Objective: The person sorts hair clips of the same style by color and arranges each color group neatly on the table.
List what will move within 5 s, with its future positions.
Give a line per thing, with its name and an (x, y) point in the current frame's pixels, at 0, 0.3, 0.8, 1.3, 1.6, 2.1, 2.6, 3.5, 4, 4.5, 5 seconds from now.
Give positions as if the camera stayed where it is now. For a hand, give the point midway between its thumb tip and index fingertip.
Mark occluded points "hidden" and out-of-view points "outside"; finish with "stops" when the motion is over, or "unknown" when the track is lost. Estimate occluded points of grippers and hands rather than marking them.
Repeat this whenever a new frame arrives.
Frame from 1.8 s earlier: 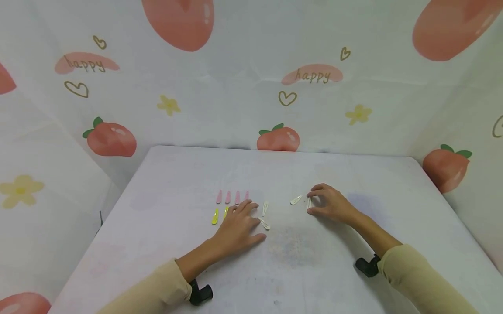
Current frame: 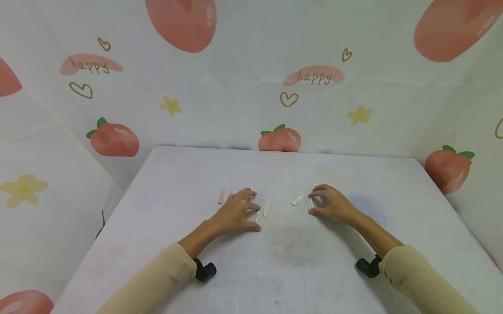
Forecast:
white snap hair clip: (310, 203) (310, 203) (310, 204) (290, 211) (275, 221) (269, 225) (268, 222) (267, 218) stops

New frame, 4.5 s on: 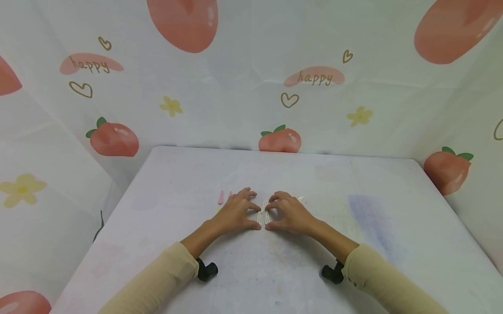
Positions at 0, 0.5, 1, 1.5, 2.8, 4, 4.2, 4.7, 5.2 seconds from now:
white snap hair clip: hidden (266, 207) (269, 207) (270, 204) (274, 207) (276, 218) stops
right hand: (263, 220) (263, 208) (269, 205) (274, 207) (269, 211) (285, 207) (295, 205) (298, 206) (293, 208)

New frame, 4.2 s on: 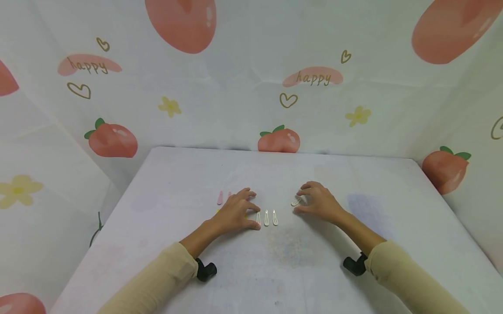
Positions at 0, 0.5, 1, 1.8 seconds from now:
white snap hair clip: (296, 201) (297, 201) (294, 204) (284, 218)
right hand: (294, 205) (297, 206) (292, 208) (281, 221)

